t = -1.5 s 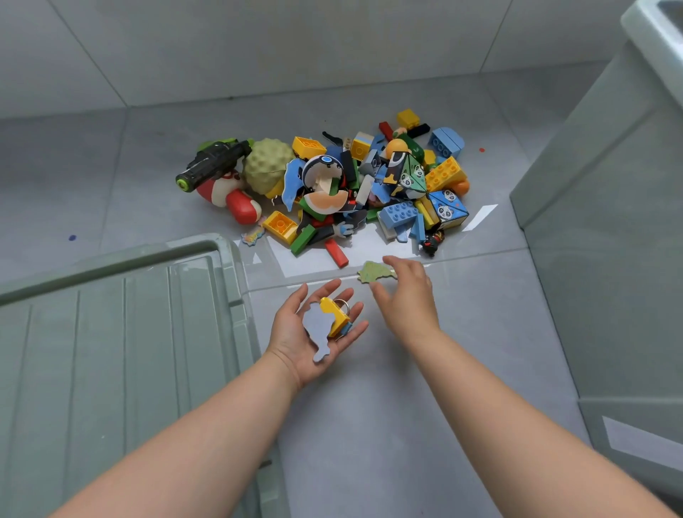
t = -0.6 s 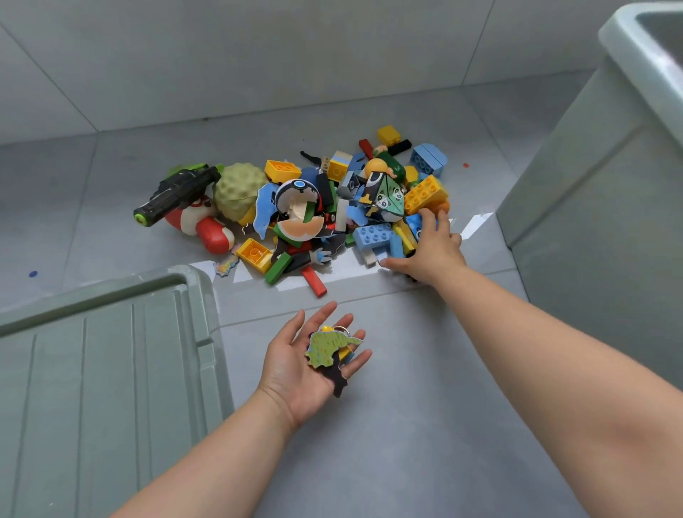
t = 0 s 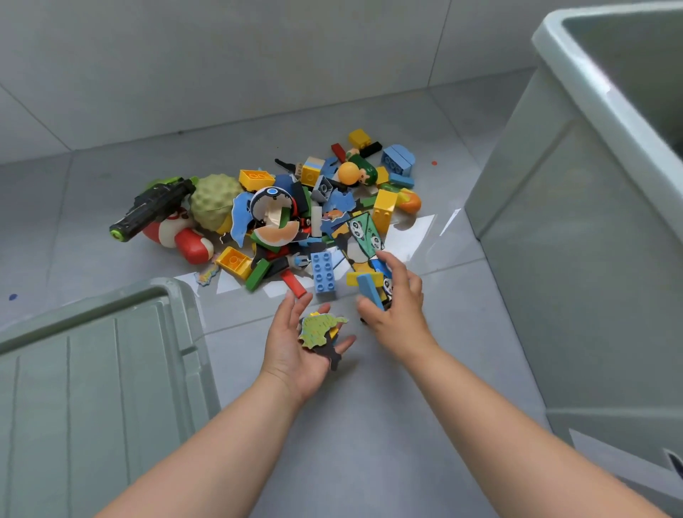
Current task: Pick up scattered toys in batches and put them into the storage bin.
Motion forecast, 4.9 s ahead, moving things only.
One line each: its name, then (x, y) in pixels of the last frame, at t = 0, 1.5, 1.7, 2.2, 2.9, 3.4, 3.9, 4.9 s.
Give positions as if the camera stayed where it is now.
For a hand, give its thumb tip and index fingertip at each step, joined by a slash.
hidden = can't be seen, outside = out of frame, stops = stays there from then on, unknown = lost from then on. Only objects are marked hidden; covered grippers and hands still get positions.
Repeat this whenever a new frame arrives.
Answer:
panda pattern folding cube: (380, 276) outside stops
light blue eight-stud brick: (323, 272) (323, 272) (323, 272) (323, 272) (323, 272) (323, 272) (316, 271) (216, 351)
small black-haired figurine: (387, 290) (387, 290) (387, 290) (364, 315) (311, 343) (291, 337) (278, 339) (238, 328)
small gray flat cutout: hidden hidden (383, 282) (383, 282) (306, 319) (278, 341) hidden hidden
light blue bar block: (369, 290) hidden (364, 270) (364, 270) (364, 270) (348, 288) (268, 342) hidden
red bar block: (293, 284) (293, 284) (293, 284) (293, 284) (293, 284) (293, 284) (293, 284) (265, 314)
left hand: (299, 286)/(322, 287) (572, 63)/(583, 99) (258, 196)/(290, 202) (272, 320)/(302, 324) (275, 309)/(310, 305) (254, 305)/(295, 304) (238, 317)/(276, 305) (199, 310)/(231, 305)
right hand: (356, 299)/(372, 250) outside (602, 143)/(570, 88) (351, 323)/(360, 304) (304, 324)/(324, 289) (336, 300)/(340, 265) (318, 283)/(340, 253) (280, 286)/(284, 253)

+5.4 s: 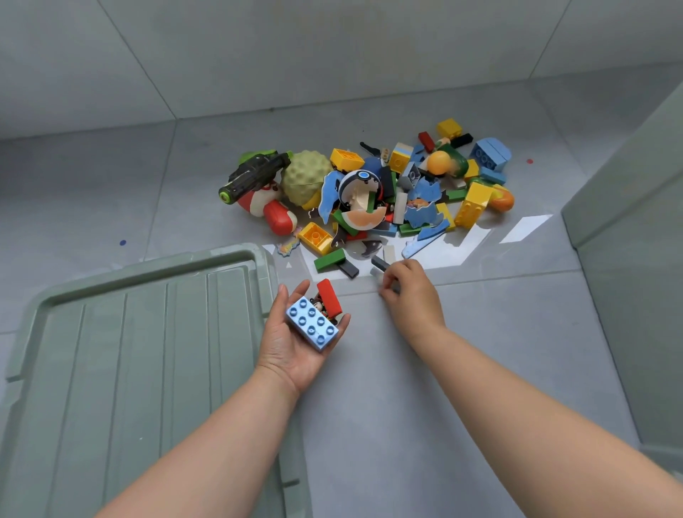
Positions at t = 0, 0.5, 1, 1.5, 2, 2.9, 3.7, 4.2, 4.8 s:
black and green toy gun: (255, 175) (255, 175) (255, 175) (255, 175) (255, 175) (255, 175) (241, 137) hidden outside
white hinged capsule ball toy: (362, 200) (362, 200) (362, 200) (362, 200) (362, 200) (347, 229) (227, 266) outside outside
light blue eight-stud brick: (312, 323) (531, 145) outside outside hidden hidden hidden hidden hidden
large yellow brick: (473, 204) (473, 204) (473, 204) (473, 204) (472, 209) (301, 315) (219, 325) (602, 101) outside
left hand: (290, 282)/(317, 280) (483, 84)/(519, 103) outside (428, 76)/(481, 96) (304, 259)/(337, 264) (270, 248)/(308, 260) (180, 279)/(237, 269) outside outside
right hand: (383, 283)/(383, 285) (558, 136)/(577, 76) outside outside (473, 212)/(469, 191) (340, 265)/(342, 200) (276, 170)/(247, 144) unknown

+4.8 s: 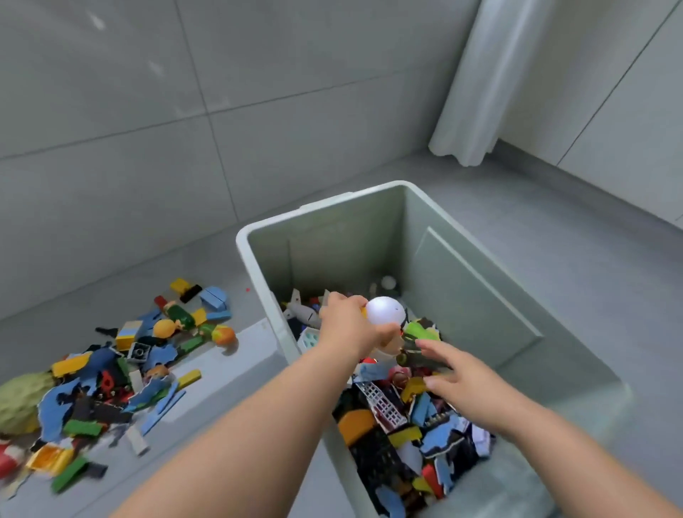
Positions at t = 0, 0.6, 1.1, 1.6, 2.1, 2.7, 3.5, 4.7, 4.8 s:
black and green toy gun: (423, 340) (440, 359) stops
large yellow brick: (228, 364) (323, 343) stops
small brown and purple toy: hidden hidden hidden hidden (86, 445) (93, 452) (94, 461) (84, 468) (77, 470)
blue and black flat puzzle piece: hidden hidden hidden (150, 382) (96, 464) (113, 469) (170, 448) (62, 484) (70, 466)
long blue flat puzzle piece: (162, 408) (162, 408) (162, 408) (162, 408) (162, 408) (162, 408) (162, 408) (78, 446) (56, 479)
green bar block: hidden hidden hidden (151, 399) (151, 399) (183, 401) (73, 473) hidden hidden
white bar block: (136, 439) (136, 439) (136, 439) (136, 439) (136, 439) (136, 439) (136, 439) (83, 439) (72, 497)
left hand: (399, 325)/(368, 303) (219, 372)/(201, 328) (31, 427)/(19, 408) (66, 415)/(89, 404) (85, 426)/(93, 419) (67, 442)/(102, 427) (58, 442)/(105, 430) (40, 471)/(78, 448) (57, 464)/(84, 437)
right hand: (424, 380)/(407, 339) (284, 332)/(257, 313) (117, 405)/(123, 368) (148, 387)/(143, 382) (161, 407)/(157, 381) (183, 402)/(192, 394) (162, 451)/(178, 430) (80, 461)/(82, 447) (33, 491)/(51, 469)

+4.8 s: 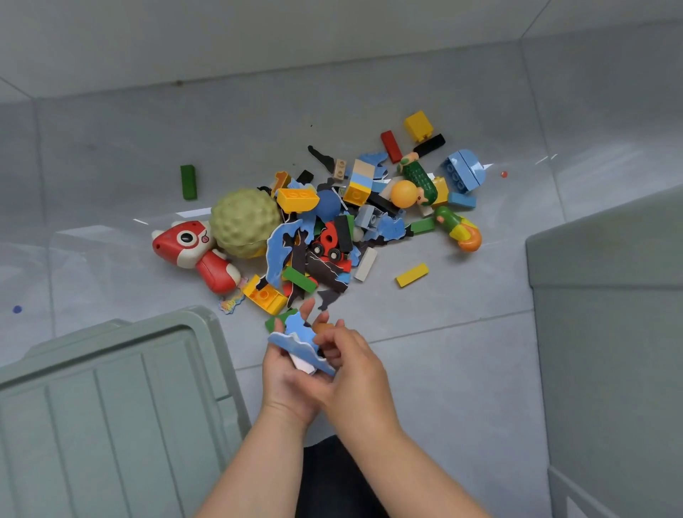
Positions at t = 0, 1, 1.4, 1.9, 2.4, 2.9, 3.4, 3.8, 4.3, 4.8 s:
orange, yellow and green toy: (461, 231) (461, 231) (461, 231) (461, 231) (461, 231) (461, 231) (461, 231) (460, 228) (367, 302) (374, 349)
small brown and purple toy: (308, 339) (261, 366) (253, 370) hidden hidden hidden hidden hidden hidden hidden
blue and black flat puzzle piece: (300, 329) (242, 386) (230, 387) hidden hidden hidden hidden hidden hidden hidden
long blue flat puzzle piece: (301, 352) (232, 364) (222, 372) (291, 365) hidden hidden hidden hidden hidden hidden
white bar block: (303, 364) (228, 393) (225, 398) (304, 394) (584, 487) outside hidden hidden hidden hidden
yellow bar block: (412, 276) (340, 294) (289, 345) (320, 370) outside outside outside stops
green bar block: (277, 321) (277, 321) (280, 325) (310, 363) hidden hidden outside hidden hidden hidden
light blue bar block: (461, 201) (461, 201) (461, 201) (461, 201) (461, 201) (461, 201) (461, 201) (461, 201) (461, 201) (460, 230)
left hand: (284, 317)/(314, 303) (222, 365)/(250, 346) (216, 352)/(237, 350) (297, 368)/(327, 345) unknown
right hand: (289, 367)/(304, 348) (334, 303)/(336, 290) (301, 341)/(281, 319) (314, 384)/(316, 368) unknown

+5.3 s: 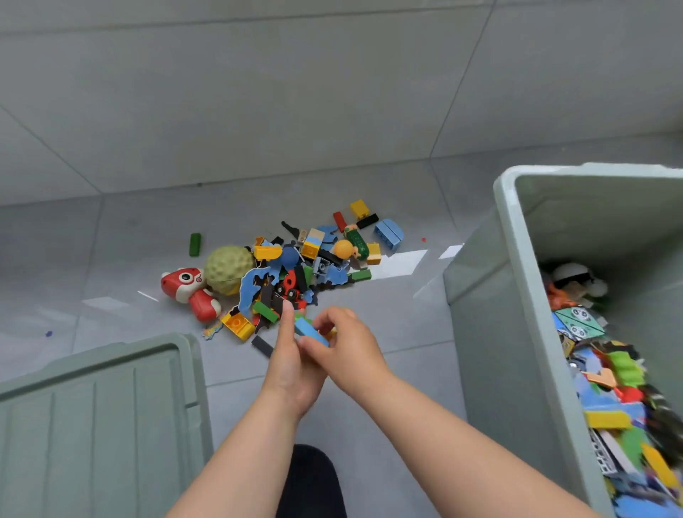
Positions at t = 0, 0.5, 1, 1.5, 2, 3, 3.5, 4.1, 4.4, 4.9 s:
orange, yellow and green toy: (304, 321) (288, 381) (159, 428) (198, 371) (266, 343) (266, 351) (264, 358) (261, 373) (267, 376) (302, 311)
light blue bar block: (311, 332) (274, 404) (118, 470) (160, 398) (243, 350) (243, 357) (242, 367) (239, 380) (246, 383) hidden
red ladybug toy car: (288, 285) (288, 285) (288, 285) (288, 285) (288, 285) (288, 285) (296, 303) (304, 320) (318, 325) (329, 335)
black bar block: hidden hidden hidden hidden hidden (246, 374) (242, 382) (238, 397) (246, 399) (284, 360)
green bar block: hidden hidden hidden hidden hidden (241, 355) (242, 357) (239, 373) (247, 375) (284, 339)
light blue bar block: hidden hidden hidden hidden hidden (284, 337) (284, 337) (285, 342) (301, 330) (296, 356)
left hand: (294, 300)/(324, 308) (254, 363)/(281, 360) (89, 423)/(143, 402) (152, 349)/(179, 347) (213, 314)/(253, 307) (229, 333)/(248, 323) (211, 346)/(241, 334) (206, 358)/(236, 346) (217, 358)/(243, 348) (277, 300)/(292, 294)
right hand: (300, 334)/(310, 327) (312, 398)/(310, 362) (337, 414)/(333, 377) (310, 345)/(312, 327) (285, 302)/(293, 261) (281, 303)/(283, 276) (292, 309)/(290, 300) (288, 348)/(292, 323) (305, 335)/(309, 322) (291, 344)/(326, 280)

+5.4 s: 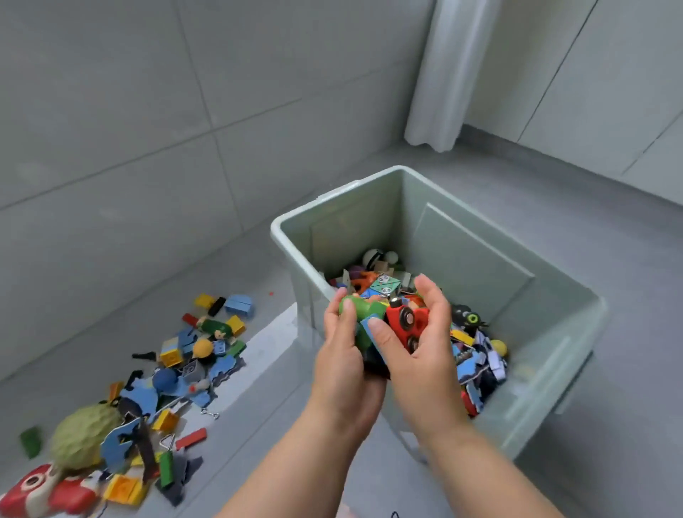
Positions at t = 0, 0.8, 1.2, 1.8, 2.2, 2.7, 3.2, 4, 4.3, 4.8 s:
blue jagged puzzle piece: (223, 367) (223, 367) (223, 367) (225, 374) (234, 388) (210, 439) (186, 498) outside outside (165, 512)
green bar block: (236, 348) (236, 348) (236, 348) (236, 348) (236, 348) (246, 358) outside outside outside hidden
red bar block: (191, 438) (191, 438) (191, 438) (191, 438) (191, 438) (191, 438) (191, 437) outside outside outside
green bar block: (166, 468) (166, 468) (166, 468) (166, 468) (166, 468) (166, 468) (166, 468) (170, 472) (194, 450) outside
dark gray flat cutout: (184, 470) (184, 470) (184, 470) (184, 470) (184, 470) (184, 470) (184, 470) (193, 438) (197, 427) outside
left hand: (352, 297)/(366, 281) (224, 368)/(258, 348) (155, 457)/(189, 431) (184, 459)/(212, 440) (184, 446)/(210, 431) (185, 437)/(197, 420) (151, 508)/(172, 481) outside outside/(140, 517) outside/(136, 511)
right hand: (370, 318)/(410, 273) (387, 328)/(391, 310) (250, 379)/(246, 368) (234, 383)/(229, 372) (230, 393)/(232, 370) (249, 358)/(250, 348) (195, 435)/(186, 421) (168, 495)/(152, 456) (188, 462)/(184, 451) (170, 476)/(152, 456)

